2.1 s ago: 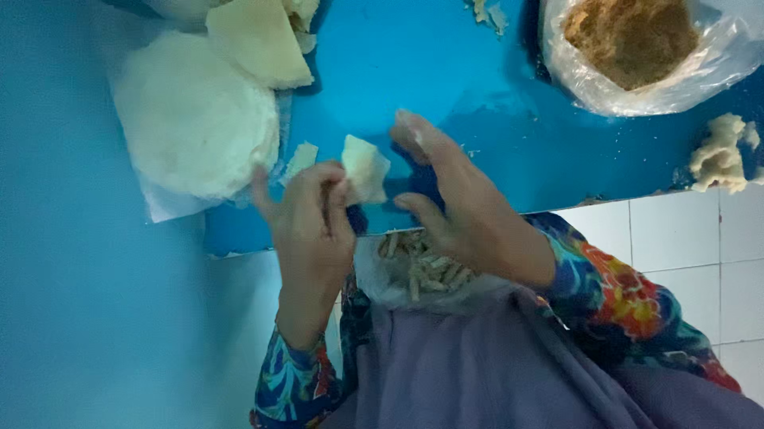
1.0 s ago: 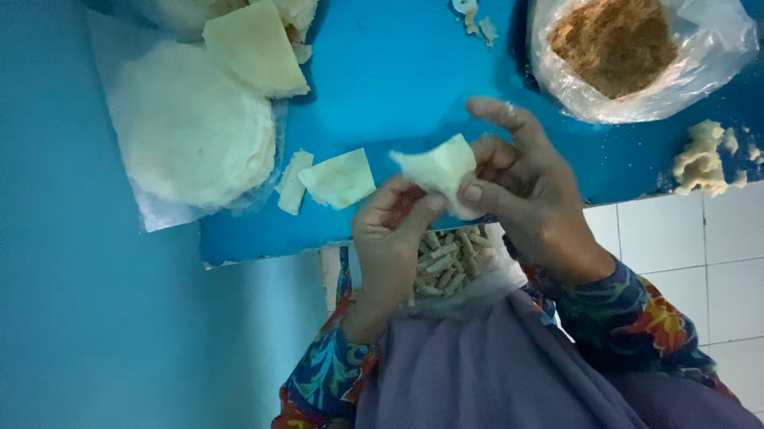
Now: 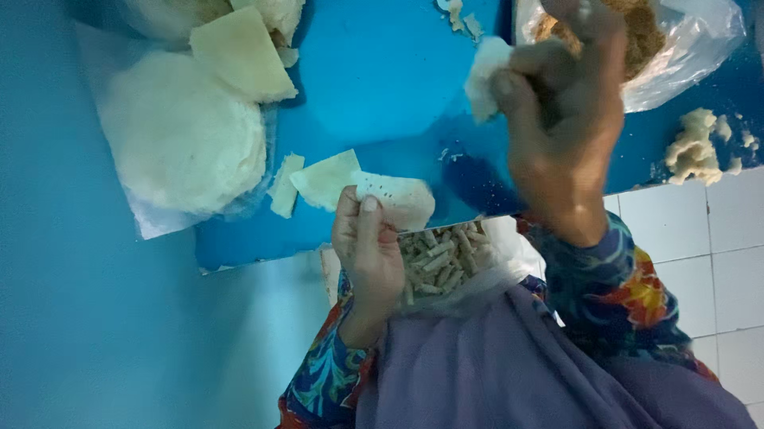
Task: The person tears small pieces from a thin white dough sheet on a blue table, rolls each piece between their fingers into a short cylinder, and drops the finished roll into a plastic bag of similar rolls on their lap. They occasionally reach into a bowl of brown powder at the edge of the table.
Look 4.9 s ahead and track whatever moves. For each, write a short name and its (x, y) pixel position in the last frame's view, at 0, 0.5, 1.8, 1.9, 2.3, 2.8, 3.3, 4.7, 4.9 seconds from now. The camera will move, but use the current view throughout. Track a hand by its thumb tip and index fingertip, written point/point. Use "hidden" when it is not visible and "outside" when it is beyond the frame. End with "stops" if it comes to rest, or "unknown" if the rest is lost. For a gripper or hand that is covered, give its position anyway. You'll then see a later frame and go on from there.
thin white dough wrapper piece (first roll): (394, 200) (433, 188) (478, 188) (478, 189) (473, 193) (476, 189) (470, 194) stops
ragged translucent dough scrap: (486, 77) (338, 150) stops
left hand: (371, 203)/(381, 195) (423, 201)/(416, 173) (459, 225)/(464, 207) (458, 225)/(465, 207) (452, 228)/(463, 206) (460, 224)/(448, 199) (450, 215)/(435, 198) (438, 226)/(430, 206) (444, 224)/(439, 208)
right hand: (497, 80)/(539, 13) (467, 194)/(507, 87) unknown

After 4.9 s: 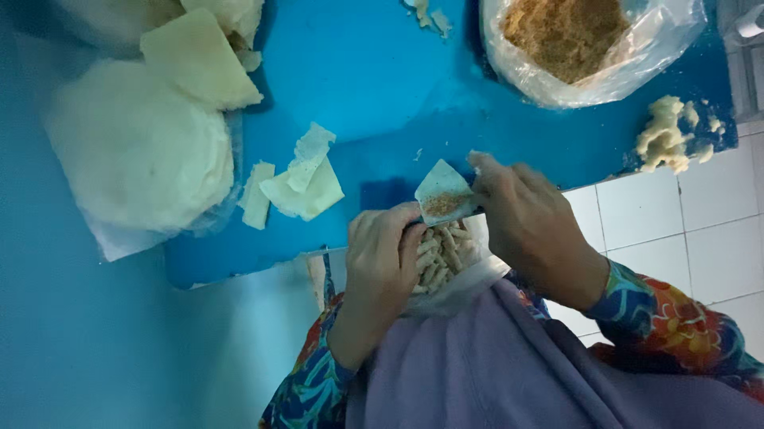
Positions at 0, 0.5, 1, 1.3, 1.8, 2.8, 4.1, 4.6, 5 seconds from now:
thin white dough wrapper piece (first roll): (445, 195) (445, 194) (442, 188) (443, 191) (441, 195) (439, 191) (430, 175) hidden hidden
thin white dough wrapper piece (second roll): (303, 193) (303, 193) (303, 193) (303, 193) (303, 193) (303, 193) (303, 193) (279, 187) (367, 184)
ragged translucent dough scrap: (309, 156) (309, 156) (309, 156) (309, 156) (309, 156) (309, 156) (309, 156) (334, 149) (357, 141)
left hand: (423, 226)/(417, 210) (427, 231)/(431, 209) (430, 226)/(432, 206) (429, 228)/(428, 213) (426, 229)/(432, 215) (436, 215)/(434, 208) (400, 188)/(368, 145) (277, 182)/(255, 197) (328, 154)/(342, 155)
right hand: (490, 202)/(478, 163) (477, 210)/(466, 156) (456, 207)/(451, 161) (469, 206)/(461, 164) (459, 217)/(448, 171) (469, 222)/(444, 178) (470, 196)/(440, 147) (431, 227)/(408, 179) (391, 202)/(390, 116)

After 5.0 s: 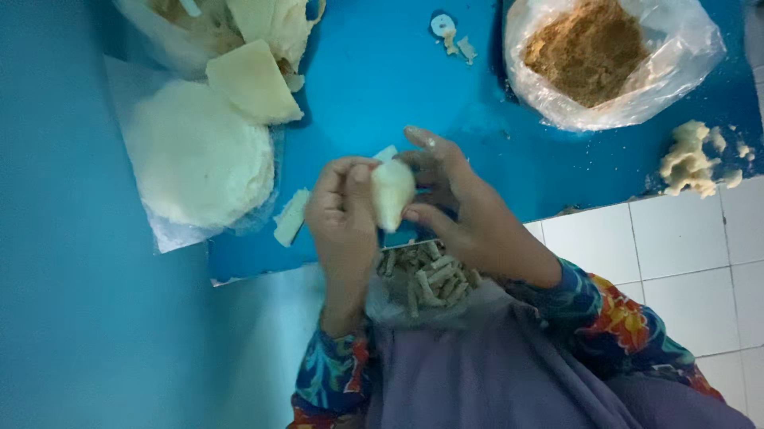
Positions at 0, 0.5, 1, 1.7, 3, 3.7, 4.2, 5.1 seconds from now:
thin white dough wrapper piece (second roll): (392, 194) (417, 184) (453, 196) (461, 185) (468, 196) (462, 199) stops
thin white dough wrapper piece (third roll): hidden hidden hidden (383, 166) (367, 163) stops
ragged translucent dough scrap: (384, 156) (332, 152) stops
left hand: (357, 166)/(371, 168) (400, 192)/(389, 161) (447, 200)/(428, 171) (368, 172)/(354, 136) (459, 232)/(454, 217) (456, 236)/(452, 217) (453, 238)/(450, 222) (427, 225)/(425, 209)
right hand: (412, 212)/(415, 134) (434, 216)/(438, 153) (479, 197)/(487, 139) (463, 214)/(453, 185) (761, 198)/(739, 161) (475, 204)/(440, 178) (519, 184)/(486, 164) (574, 84)/(590, 33)

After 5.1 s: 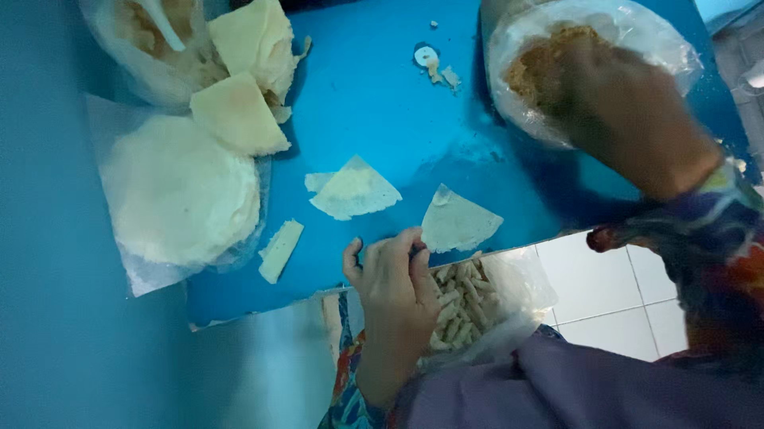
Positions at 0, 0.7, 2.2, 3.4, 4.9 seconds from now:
thin white dough wrapper piece (second roll): (457, 222) (450, 218) (443, 210) (451, 216) hidden
thin white dough wrapper piece (third roll): (355, 191) (355, 191) (355, 191) (355, 191) (449, 211)
left hand: (423, 252)/(420, 235) (426, 245)/(425, 242) (436, 245)/(441, 224) (443, 250)/(438, 228) (407, 228)/(398, 192)
right hand: (560, 103)/(570, 53) (489, 249)/(462, 213) (468, 226)/(438, 185) (479, 236)/(455, 200) (465, 220)/(456, 150)

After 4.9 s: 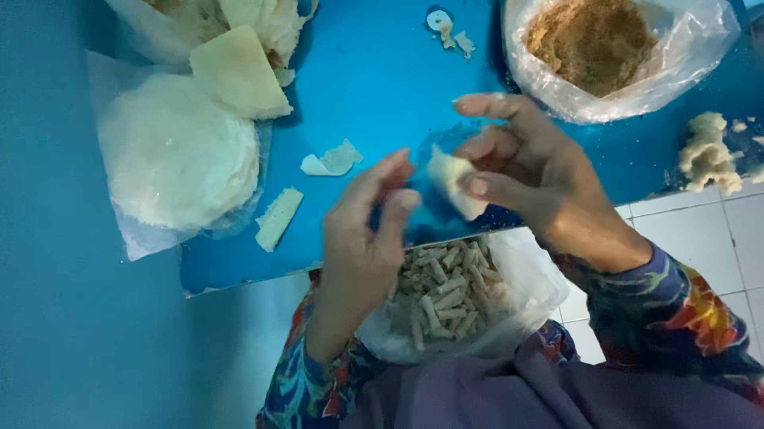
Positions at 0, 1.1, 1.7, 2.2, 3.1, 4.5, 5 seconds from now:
thin white dough wrapper piece (third roll): (456, 182) (448, 221) (462, 203) (459, 206) (458, 206) (459, 206) (448, 209)
left hand: (410, 192)/(403, 153) (390, 205)/(390, 190) (451, 248)/(442, 231) (446, 250)/(440, 230) (445, 251)/(439, 229) (439, 245)/(426, 229) (425, 234)/(411, 228)
right hand: (473, 186)/(466, 111) (463, 205)/(459, 120) (728, 207)/(752, 154) (607, 196)/(561, 155) (499, 181)/(442, 173) (569, 81)/(561, 23) (468, 197)/(464, 174)

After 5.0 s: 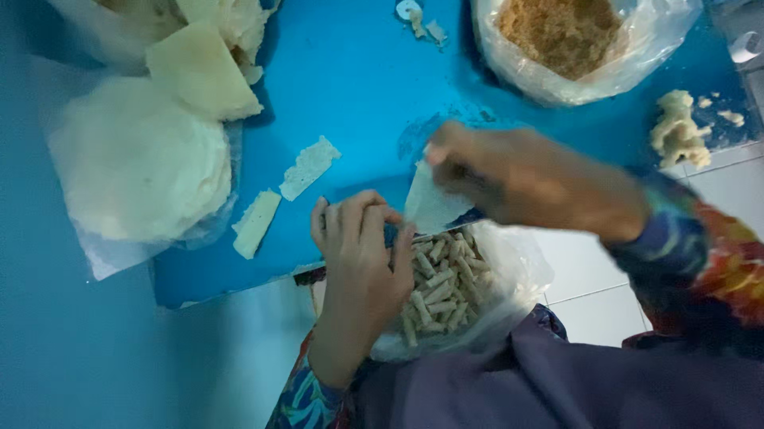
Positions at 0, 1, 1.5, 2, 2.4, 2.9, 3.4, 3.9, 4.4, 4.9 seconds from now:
thin white dough wrapper piece (third roll): (432, 200) (443, 187) (434, 183) (429, 180) (433, 182) (428, 173) (432, 182) (422, 194) hidden hidden
small stack of pale yellow wrapper wedges: (201, 73) (201, 73) (201, 73) (201, 73) (201, 73) (201, 73) (201, 73) (201, 73) (156, 70) (390, 224)
left hand: (410, 228)/(395, 223) (436, 241)/(443, 212) (435, 224)/(439, 204) (427, 210)/(429, 198) (419, 192)/(421, 192) (415, 201)/(416, 185) (437, 226)/(415, 191) (302, 155)/(275, 121) (158, 93)/(125, 69) (371, 229)/(359, 200)
right hand: (452, 187)/(446, 163) (484, 193)/(468, 145) (472, 225)/(444, 172) (460, 187)/(430, 152) (447, 188)/(423, 132) (458, 185)/(427, 152) (456, 209)/(434, 171) (446, 199)/(405, 138) (473, 206)/(460, 133) (438, 234)/(438, 126)

